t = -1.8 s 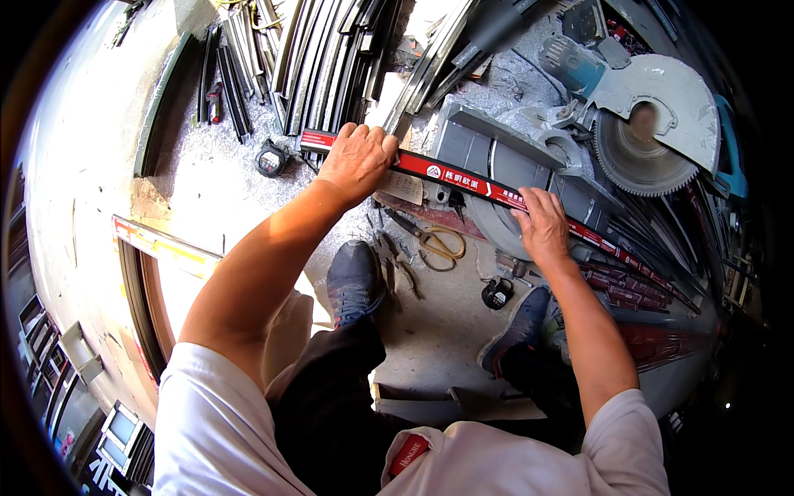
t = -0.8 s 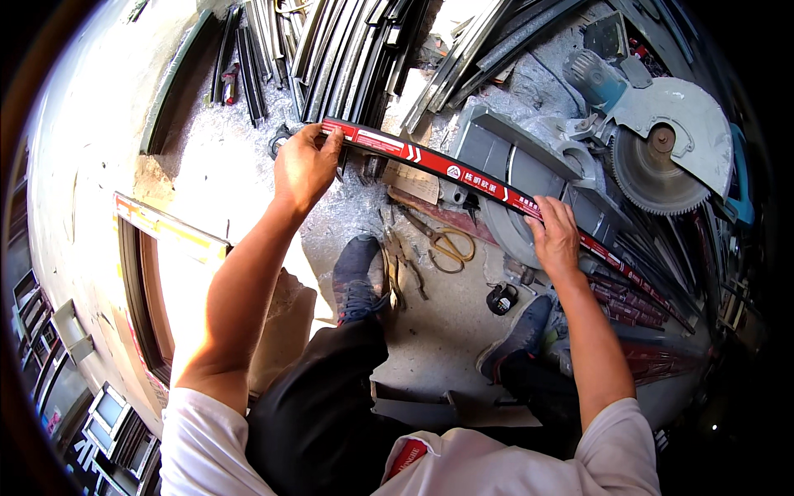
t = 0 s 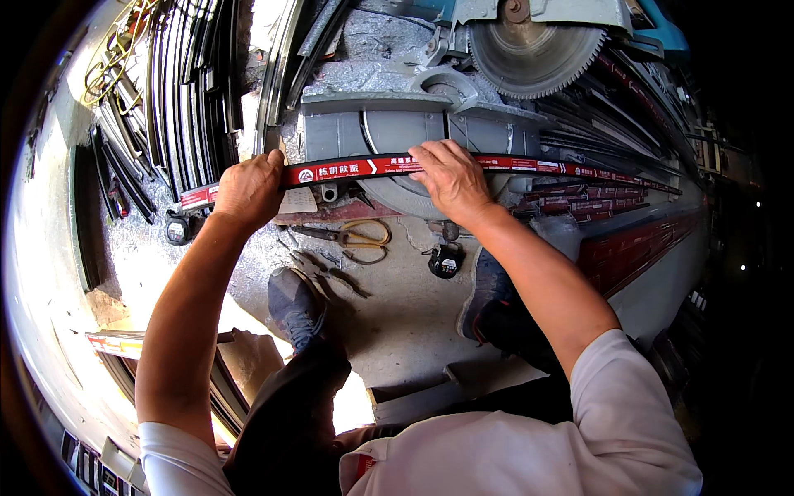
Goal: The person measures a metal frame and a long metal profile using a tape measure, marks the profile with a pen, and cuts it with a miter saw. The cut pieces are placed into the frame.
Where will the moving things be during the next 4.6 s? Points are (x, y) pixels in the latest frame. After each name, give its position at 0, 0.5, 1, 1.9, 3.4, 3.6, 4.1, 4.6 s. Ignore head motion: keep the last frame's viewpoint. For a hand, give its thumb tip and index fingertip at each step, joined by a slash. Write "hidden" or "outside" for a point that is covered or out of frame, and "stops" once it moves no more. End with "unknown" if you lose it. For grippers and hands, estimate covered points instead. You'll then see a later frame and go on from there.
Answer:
long black metal profile with red label film: (416, 162) (463, 164) (474, 149) (472, 137) (478, 131) stops
left hand: (272, 179)/(270, 168) (267, 183)/(261, 173) (274, 160)/(269, 150) (280, 138)/(276, 129) (280, 139)/(270, 135) stops
right hand: (421, 175)/(416, 150) (494, 159)/(507, 140) (547, 164)/(554, 172) (551, 140)/(543, 146) (560, 136)/(557, 138) stops

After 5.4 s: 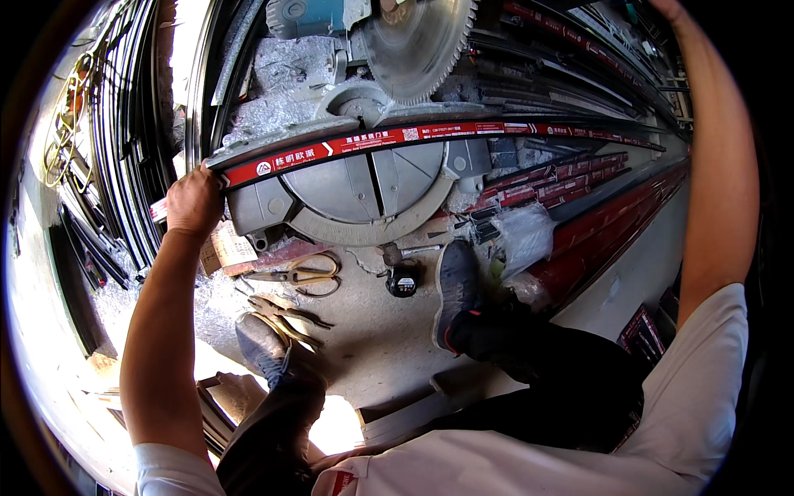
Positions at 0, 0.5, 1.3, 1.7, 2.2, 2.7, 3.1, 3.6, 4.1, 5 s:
long black metal profile with red label film: (416, 134) (417, 134) (352, 144) stops

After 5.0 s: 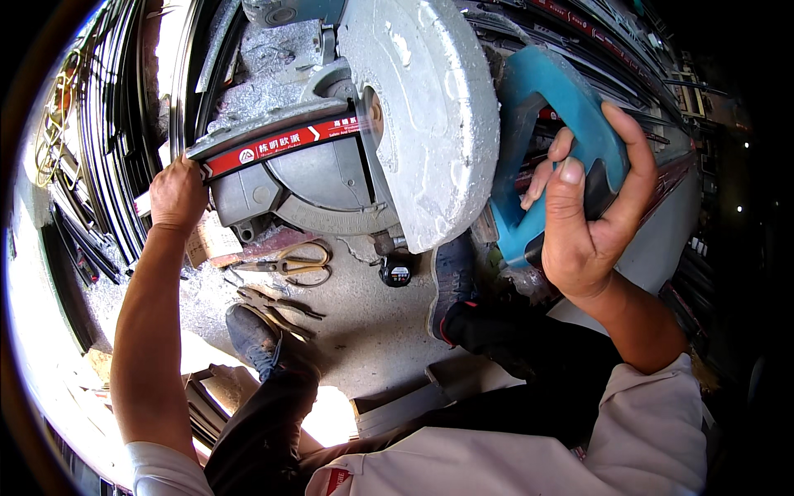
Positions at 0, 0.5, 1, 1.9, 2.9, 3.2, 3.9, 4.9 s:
long black metal profile with red label film: (347, 125) (348, 125) (348, 125) (349, 125) (586, 124) stops
miter saw with blue handle: (422, 122) (422, 122) (421, 121) (422, 120) (502, 104) (501, 103) (489, 106) (481, 114)
right hand: (561, 164)/(602, 106) (562, 165)/(603, 108) (561, 165)/(602, 108) (554, 171)/(593, 117) (521, 178)/(575, 122) (519, 180)/(571, 125) (514, 186)/(566, 132) (507, 195)/(565, 145)

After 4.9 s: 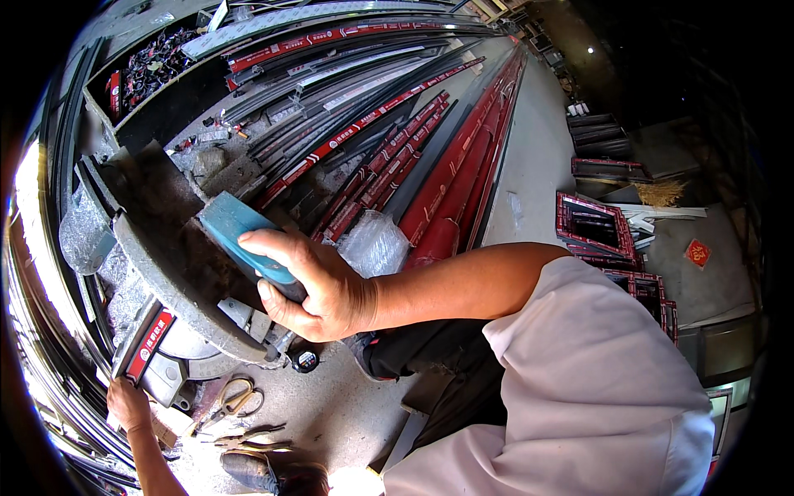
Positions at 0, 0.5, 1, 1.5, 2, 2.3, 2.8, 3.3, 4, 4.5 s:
long black metal profile with red label film: (313, 159) (313, 160) (313, 160) (313, 161) (314, 161) (314, 162) (307, 190) (298, 237) stops
miter saw with blue handle: (192, 273) (194, 274) (196, 276) (198, 279) (201, 283) (205, 286) (178, 252) (144, 179) (107, 166) (96, 192)
short black metal profile piece with red film: hidden hidden hidden hidden hidden hidden hidden (145, 372) (160, 441) (189, 462)
left hand: (126, 383)/(126, 385) (125, 382)/(124, 383) (127, 383)/(123, 382) (128, 383)/(125, 382) (127, 382)/(124, 382) (125, 381)/(122, 381) (129, 383)/(126, 379) (143, 426)/(133, 429) (164, 484)/(151, 489) (193, 492)/(180, 495)
right hand: (265, 290)/(250, 238) (269, 293)/(254, 244) (270, 295)/(256, 247) (273, 298)/(260, 250) (277, 303)/(266, 258) (280, 306)/(270, 264) (240, 249)/(219, 184) (133, 52)/(136, 26) (121, 28)/(132, 39) (150, 88)/(160, 60)

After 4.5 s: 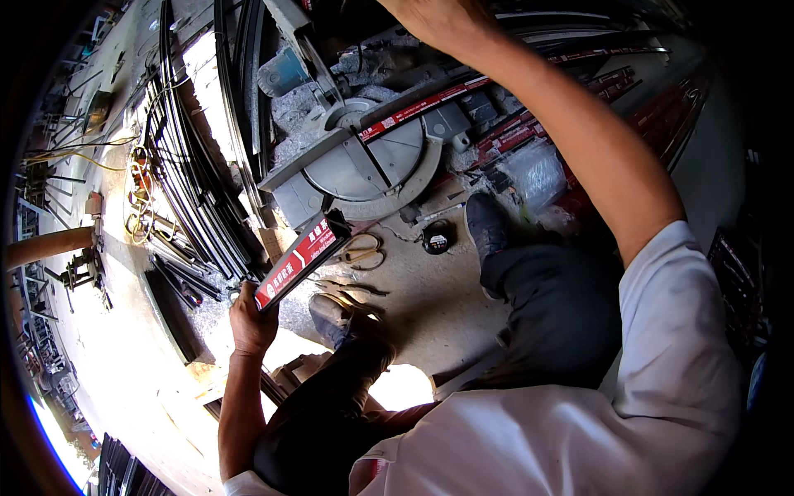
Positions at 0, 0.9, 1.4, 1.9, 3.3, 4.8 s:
long black metal profile with red label film: (471, 84) (471, 84) (471, 84) (488, 79) (498, 75) (498, 75)
short black metal profile piece with red film: (290, 269) (333, 271) (326, 275) (326, 280) (327, 247) (250, 260)
left hand: (274, 294)/(260, 290) (313, 295)/(302, 288) (308, 305)/(298, 298) (305, 307)/(297, 302) (308, 284)/(295, 279) (257, 281)/(286, 276)
right hand: outside (418, 235)/(414, 230) (475, 137)/(472, 134) (476, 86)/(477, 94) (446, 213)/(446, 207) (238, 269)/(259, 256)

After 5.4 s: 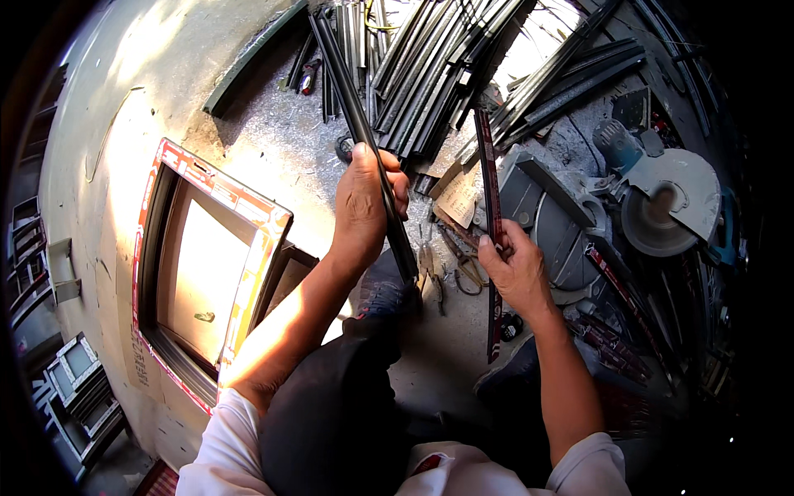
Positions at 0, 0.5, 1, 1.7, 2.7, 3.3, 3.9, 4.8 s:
short black metal profile piece with red film: (366, 146) (201, 207) (208, 204) (213, 204) stops
short black metal profile piece with red film: (494, 229) (460, 272) (448, 284) (445, 288) (447, 291) (453, 294) stops
left hand: (357, 147)/(394, 169) (179, 189)/(205, 189) (189, 194)/(211, 198) (200, 189)/(212, 195) (206, 186)/(217, 188) stops
right hand: (484, 242)/(491, 238) (455, 289)/(464, 280) (441, 296)/(450, 286) (438, 299)/(446, 290) (439, 300)/(448, 293) (445, 303)/(455, 298) (450, 306)/(460, 297) (449, 306)/(462, 296)

